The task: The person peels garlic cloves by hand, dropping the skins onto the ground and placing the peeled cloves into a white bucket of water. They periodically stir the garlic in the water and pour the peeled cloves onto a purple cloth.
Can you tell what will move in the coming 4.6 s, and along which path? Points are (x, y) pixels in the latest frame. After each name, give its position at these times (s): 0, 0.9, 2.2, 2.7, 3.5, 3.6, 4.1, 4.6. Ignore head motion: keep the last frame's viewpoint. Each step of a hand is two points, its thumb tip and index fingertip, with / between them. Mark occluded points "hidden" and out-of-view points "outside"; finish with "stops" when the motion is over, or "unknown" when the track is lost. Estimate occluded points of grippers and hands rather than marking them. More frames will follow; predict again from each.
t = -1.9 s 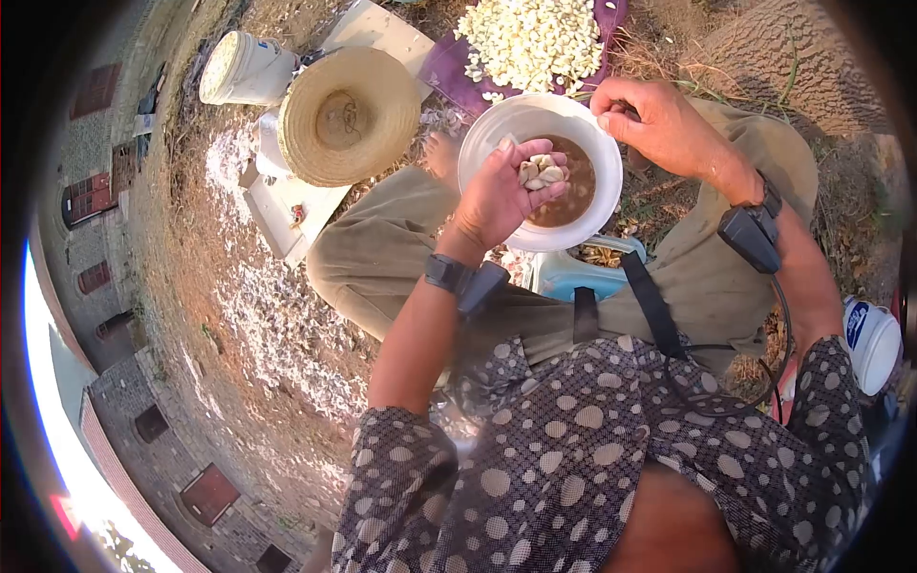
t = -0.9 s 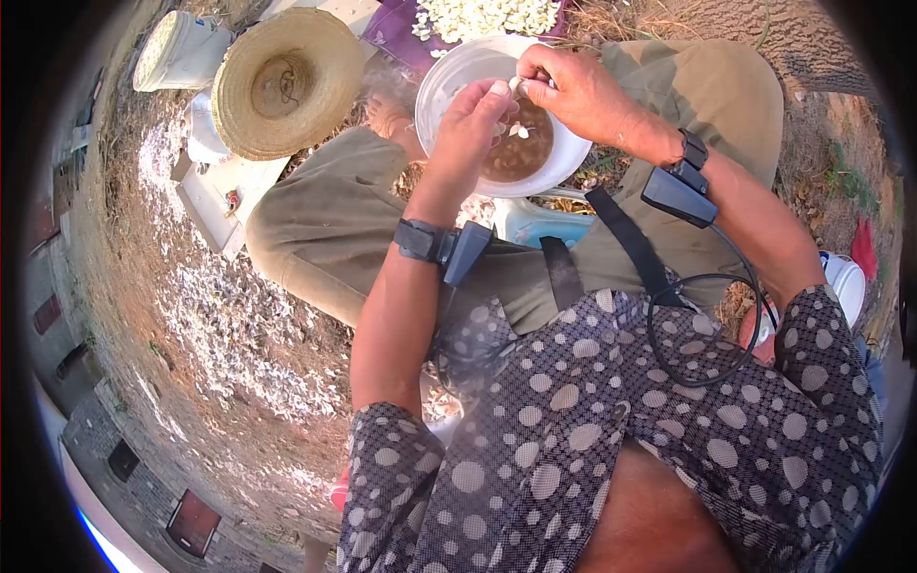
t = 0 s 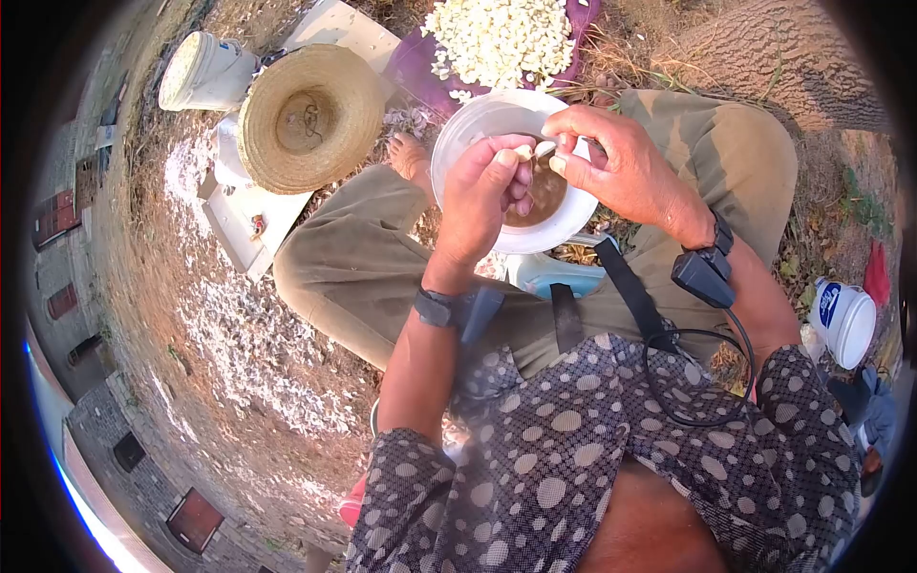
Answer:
small dark knife: hidden hidden (567, 166) (562, 165) (571, 145) (578, 139) (648, 114) (577, 159)
handful of garlic cloves: (530, 150) (534, 177) (529, 162) (543, 172) (523, 162) (522, 164) (519, 158) (539, 172)
left hand: (509, 150)/(529, 143) (531, 172)/(534, 172) (519, 171)/(522, 160) (531, 180)/(535, 168) (515, 174)/(526, 143) (510, 176)/(523, 145) (514, 163)/(513, 140) (532, 173)/(529, 148)
right hand: (565, 158)/(558, 139) (565, 194)/(559, 182) (552, 164)/(547, 154) (553, 166)/(555, 161) (543, 159)/(541, 163) (545, 158)/(541, 164) (627, 114)/(633, 110) (545, 173)/(557, 170)

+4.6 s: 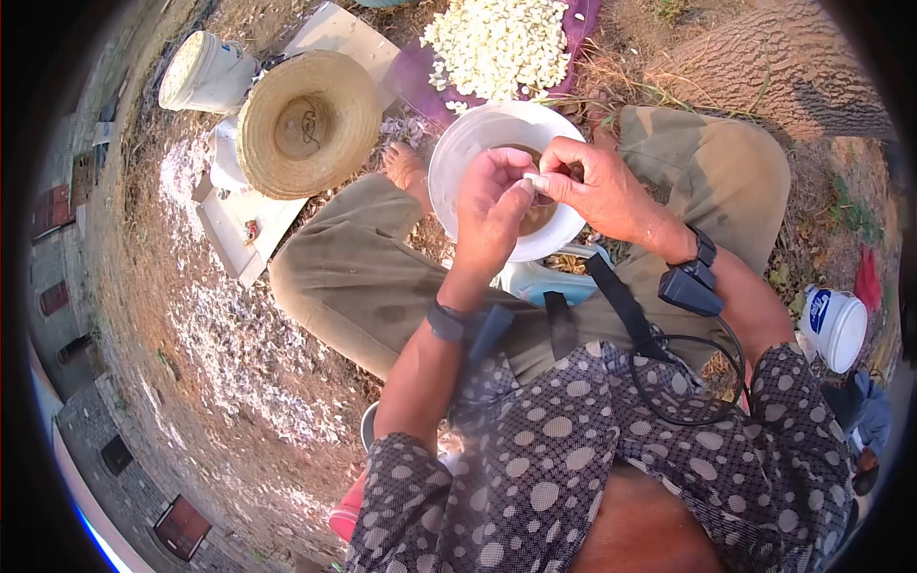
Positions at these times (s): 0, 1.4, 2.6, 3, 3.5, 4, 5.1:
small dark knife: (572, 170) (605, 144) (601, 188) (605, 161) (597, 164) (592, 170) (749, 105)
handful of garlic cloves: (534, 182) (553, 170) (562, 189) (565, 159) (548, 175) (544, 178) hidden
left hand: (527, 183)/(525, 159) (551, 180)/(530, 133) (543, 149)/(546, 151) (542, 182)/(534, 150) (532, 185)/(535, 174) (526, 173)/(523, 175) (491, 187)/(490, 184)
right hand: (540, 183)/(552, 181) (574, 135)/(582, 138) (575, 191)/(576, 181) (573, 169)/(575, 156) (556, 169)/(553, 175) (553, 175)/(546, 176) (722, 88)/(708, 82)

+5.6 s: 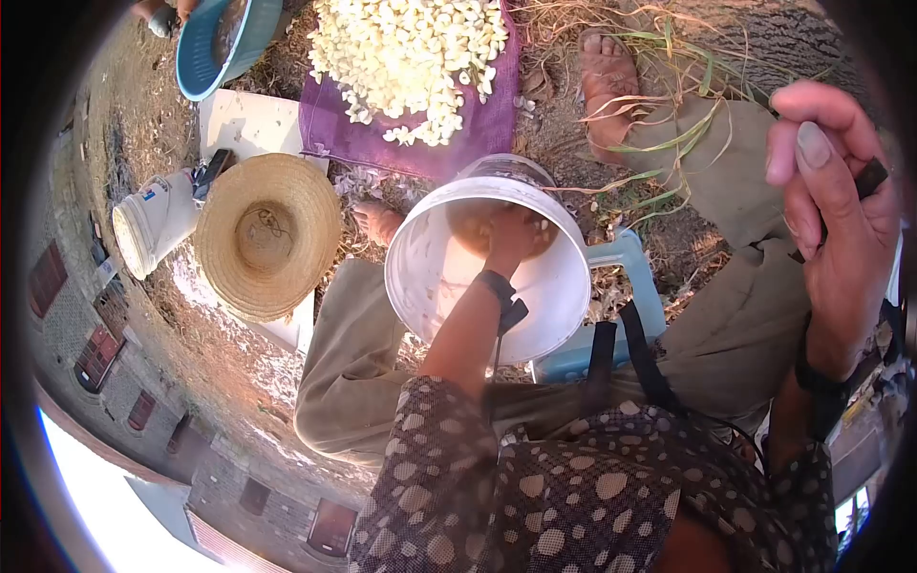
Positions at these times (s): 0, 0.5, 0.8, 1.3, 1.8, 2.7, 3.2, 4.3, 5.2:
small dark knife: (864, 183) (884, 293) (888, 262) (851, 236) (783, 292) (572, 460) (535, 434) (522, 404) (546, 359)
handful of garlic cloves: hidden hidden hidden hidden (487, 311) (519, 444) (495, 424) (478, 401) (498, 374)
left hand: (530, 227)/(530, 219) (526, 250)/(533, 243) (533, 244)/(537, 239) (515, 266)/(515, 268) (488, 313)/(487, 296) (528, 442)/(527, 433) (498, 416)/(496, 417) (475, 404)/(476, 392) (488, 389)/(487, 380)
right hand: (814, 133)/(781, 98) (862, 255)/(835, 204) (864, 203)/(835, 158) (793, 192)/(767, 163) (702, 309)/(691, 272) (514, 466)/(529, 439) (483, 433)/(501, 430) (504, 406)/(509, 404) (521, 374)/(512, 363)

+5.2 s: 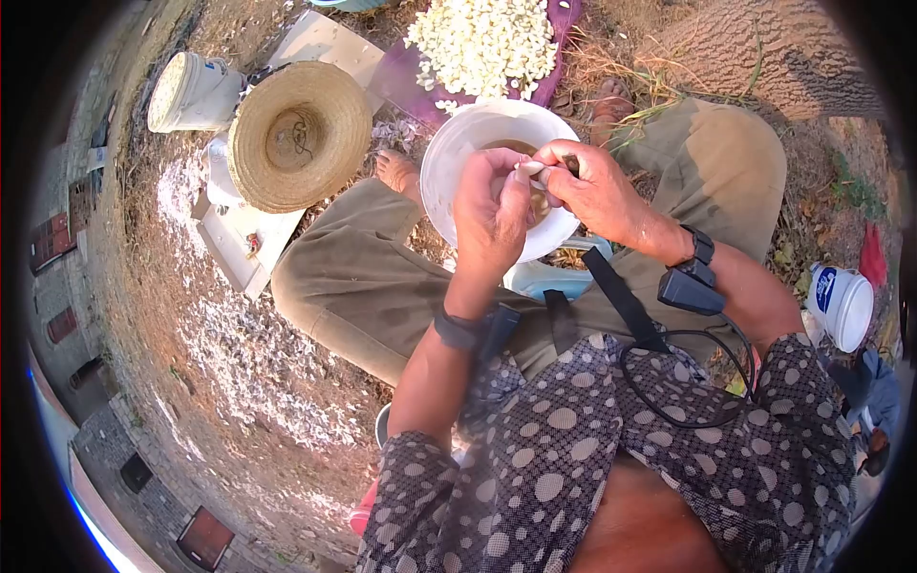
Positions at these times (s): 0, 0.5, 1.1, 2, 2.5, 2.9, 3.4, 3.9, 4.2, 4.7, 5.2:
small dark knife: (569, 165) (569, 171) (555, 176) (582, 156) (612, 136) (587, 159) (599, 162) (611, 164) (630, 158) (664, 86) (621, 112)
handful of garlic cloves: (530, 169) (527, 177) (519, 172) (519, 176) (543, 167) (537, 173) (563, 178) (546, 155) (523, 140) (487, 120) (483, 171)
left hand: (522, 172)/(523, 165) (515, 181)/(519, 171) (507, 171)/(519, 163) (506, 171)/(519, 153) (557, 172)/(552, 145) (549, 179)/(550, 161) (555, 178)/(564, 171) (529, 139)/(543, 148) (506, 34)/(507, 34) (485, 125)/(487, 92) (485, 178)/(487, 155)
right hand: (548, 173)/(537, 178) (547, 176)/(536, 183) (535, 176)/(534, 176) (560, 159)/(552, 165) (585, 139)/(579, 146) (571, 165)/(566, 168) (573, 176)/(572, 169) (587, 171)/(583, 185) (608, 154)/(607, 168) (645, 69)/(635, 71) (603, 103)/(620, 118)

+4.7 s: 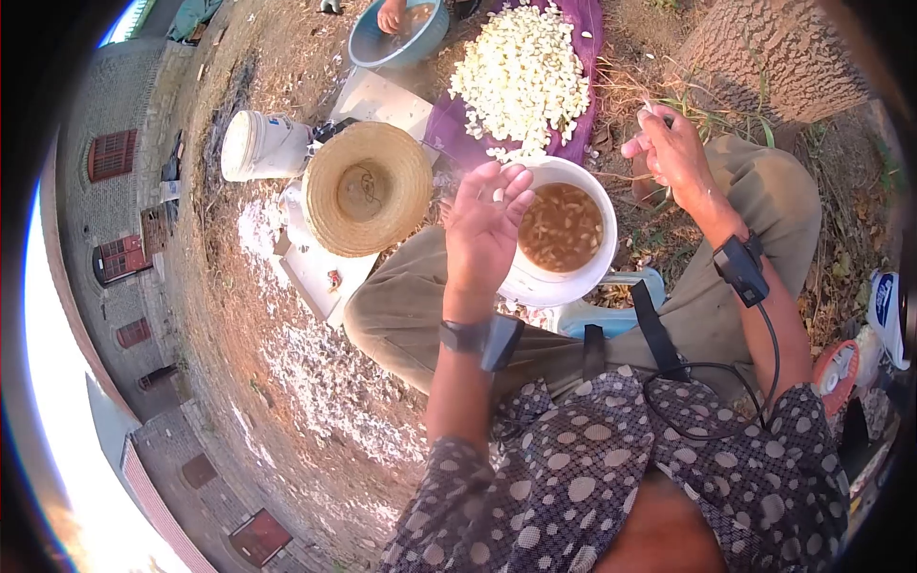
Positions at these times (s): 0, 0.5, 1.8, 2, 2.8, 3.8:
small dark knife: (666, 123) (628, 159) (595, 221) (588, 232) (591, 246) hidden
handful of garlic cloves: (499, 195) (496, 242) (538, 235) (545, 234) (533, 250) hidden
left hand: (496, 201)/(496, 169) (498, 247)/(498, 229) (545, 224)/(549, 214) (545, 230)/(545, 223) (527, 250)/(527, 223) (557, 254)/(564, 235)
right hand: (643, 111)/(638, 112) (607, 156)/(630, 164) (569, 248)/(573, 241) (571, 235)/(575, 232) (568, 249)/(563, 243) (567, 256)/(575, 250)

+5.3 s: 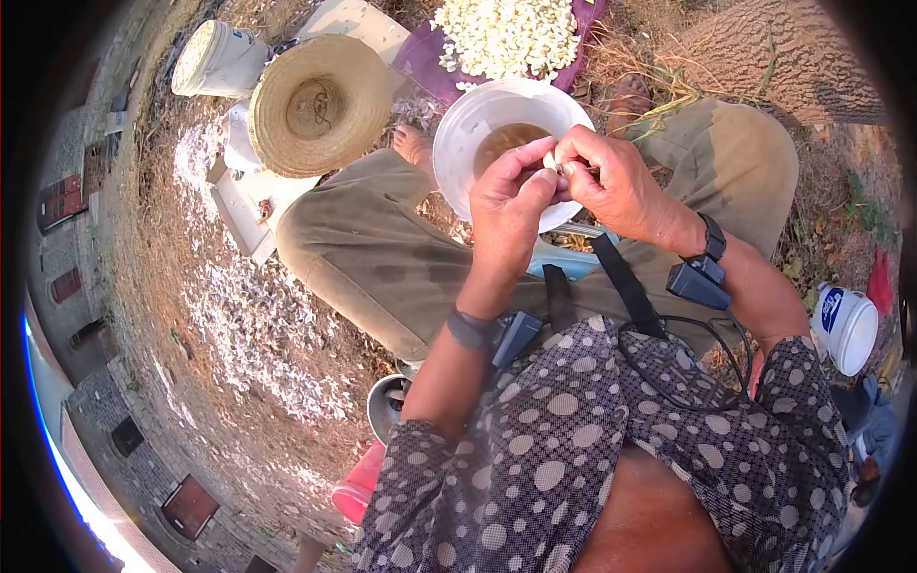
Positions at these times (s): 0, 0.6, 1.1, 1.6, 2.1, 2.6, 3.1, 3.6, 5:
small dark knife: (592, 170) (599, 149) (696, 96) (720, 95) (706, 92) (691, 92) (658, 102) (575, 166) (582, 119)
handful of garlic cloves: (552, 163) (544, 181) (528, 99) hidden hidden hidden hidden hidden hidden
garlic clove: hidden hidden hidden hidden hidden hidden (536, 150) (536, 162) (539, 130)
left hand: (548, 167)/(553, 144) (538, 182)/(548, 161) (516, 101)/(514, 96) (498, 54)/(492, 48) (517, 171)/(522, 168) (550, 212)/(548, 211) (536, 151)/(540, 141) (528, 163)/(536, 153) (532, 138)/(538, 133)
right hand: (570, 168)/(568, 164) (567, 154)/(566, 161) (666, 80)/(661, 85) (696, 70)/(687, 70) (684, 69)/(671, 82) (666, 82)/(653, 85) (625, 97)/(624, 97) (550, 182)/(562, 167) (546, 116)/(548, 138)

